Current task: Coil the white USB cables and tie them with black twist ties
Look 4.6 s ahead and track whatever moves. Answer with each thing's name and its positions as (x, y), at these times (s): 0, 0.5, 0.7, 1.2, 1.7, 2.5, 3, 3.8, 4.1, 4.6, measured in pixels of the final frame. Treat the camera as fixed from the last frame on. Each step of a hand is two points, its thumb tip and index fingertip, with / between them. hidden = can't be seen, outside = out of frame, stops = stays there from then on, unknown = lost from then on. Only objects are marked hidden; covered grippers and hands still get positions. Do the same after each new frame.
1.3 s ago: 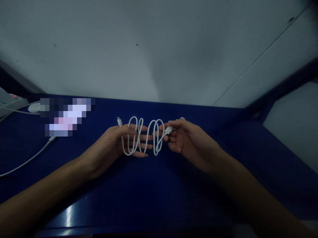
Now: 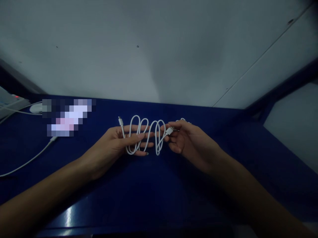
left hand: (149, 133)/(153, 128) (150, 132)/(156, 133) (148, 131)/(154, 130) (149, 132)/(154, 130) (148, 133)/(154, 131) (154, 144)/(151, 131) (150, 141)/(148, 129) (152, 140)/(149, 128) (153, 139)/(152, 128) (150, 136)/(150, 128)
right hand: (166, 122)/(165, 128) (167, 122)/(167, 129) (166, 122)/(166, 129) (163, 124)/(161, 130) (160, 128)/(159, 131) (157, 129)/(153, 128) (159, 127)/(155, 126) (156, 133)/(153, 134) (156, 131)/(156, 137) (157, 129)/(158, 138)

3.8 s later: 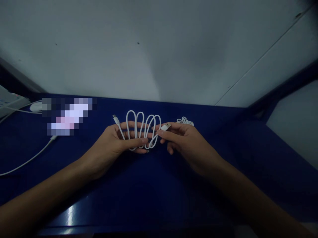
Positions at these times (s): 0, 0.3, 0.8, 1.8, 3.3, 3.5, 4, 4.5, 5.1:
left hand: (152, 140)/(149, 127) (153, 139)/(152, 127) (150, 135)/(150, 127) (151, 136)/(147, 131) (146, 126)/(153, 125) (147, 127)/(154, 126) (151, 133)/(153, 127) (155, 144)/(152, 128) (154, 144)/(152, 128)

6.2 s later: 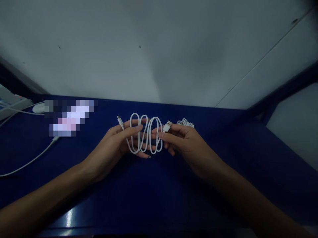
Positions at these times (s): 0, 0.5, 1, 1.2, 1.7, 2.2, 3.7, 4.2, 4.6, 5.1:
white USB cable: (145, 134) (146, 135) (146, 137) (144, 142) (142, 150) (142, 149) (155, 152) (156, 147) (158, 151) (156, 148)
left hand: (146, 126)/(150, 121) (133, 121)/(150, 118) (134, 123)/(152, 124) (141, 124)/(158, 126) (150, 130)/(165, 143) (163, 162)/(151, 161) (159, 142)/(148, 166) (159, 145)/(158, 165) (159, 142)/(162, 168) (156, 141)/(156, 163)
right hand: (156, 133)/(153, 135) (156, 133)/(154, 138) (154, 135)/(152, 136) (150, 142)/(151, 143) (137, 156)/(140, 153) (153, 145)/(157, 153) (156, 136)/(165, 152) (159, 131)/(168, 150) (159, 132)/(167, 153) (161, 132)/(163, 150)

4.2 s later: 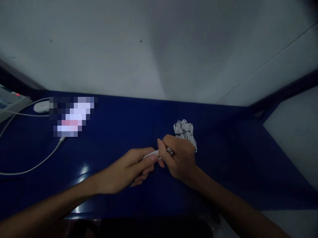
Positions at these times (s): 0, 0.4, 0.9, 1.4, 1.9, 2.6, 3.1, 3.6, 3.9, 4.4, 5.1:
white USB cable: (156, 155) (158, 159) (157, 156) (156, 157) (155, 161) (158, 159) (156, 159) (157, 153) (153, 159) (153, 160) (140, 128)
left hand: (159, 155)/(158, 170) (159, 151)/(161, 174) (157, 150)/(156, 171) (162, 156)/(154, 168) (160, 157)/(153, 172) (161, 152)/(155, 171) (159, 151)/(157, 172) (159, 149)/(145, 169) (160, 152)/(146, 170) (160, 151)/(147, 170) (140, 128)/(137, 143)
right hand: (159, 141)/(167, 157) (159, 141)/(166, 160) (161, 142)/(162, 158) (155, 144)/(163, 158) (156, 149)/(160, 159) (156, 143)/(163, 157) (157, 141)/(164, 156) (154, 144)/(158, 152) (155, 142)/(160, 156) (156, 142)/(161, 156) (161, 135)/(158, 129)

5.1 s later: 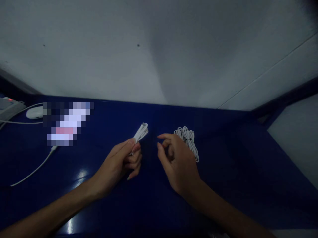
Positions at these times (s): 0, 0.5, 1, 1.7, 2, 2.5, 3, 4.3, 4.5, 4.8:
white USB cable: (137, 138) (136, 137) (135, 136) (135, 137) (129, 133) (132, 135) (146, 144) (154, 162) stops
black twist tie: hidden hidden hidden hidden hidden (149, 152) (147, 146) (153, 157) stops
left hand: (138, 139)/(134, 155) (138, 138)/(135, 155) (136, 137)/(134, 154) (136, 136)/(135, 153) (132, 134)/(130, 150) (135, 136)/(131, 154) (146, 149)/(144, 162) (153, 166)/(149, 182) stops
right hand: (160, 145)/(157, 139) (156, 151)/(154, 155) (157, 151)/(155, 154) (159, 151)/(155, 155) (158, 151)/(155, 154) (153, 152)/(150, 157) (153, 153)/(151, 155) (151, 154)/(149, 155) stops

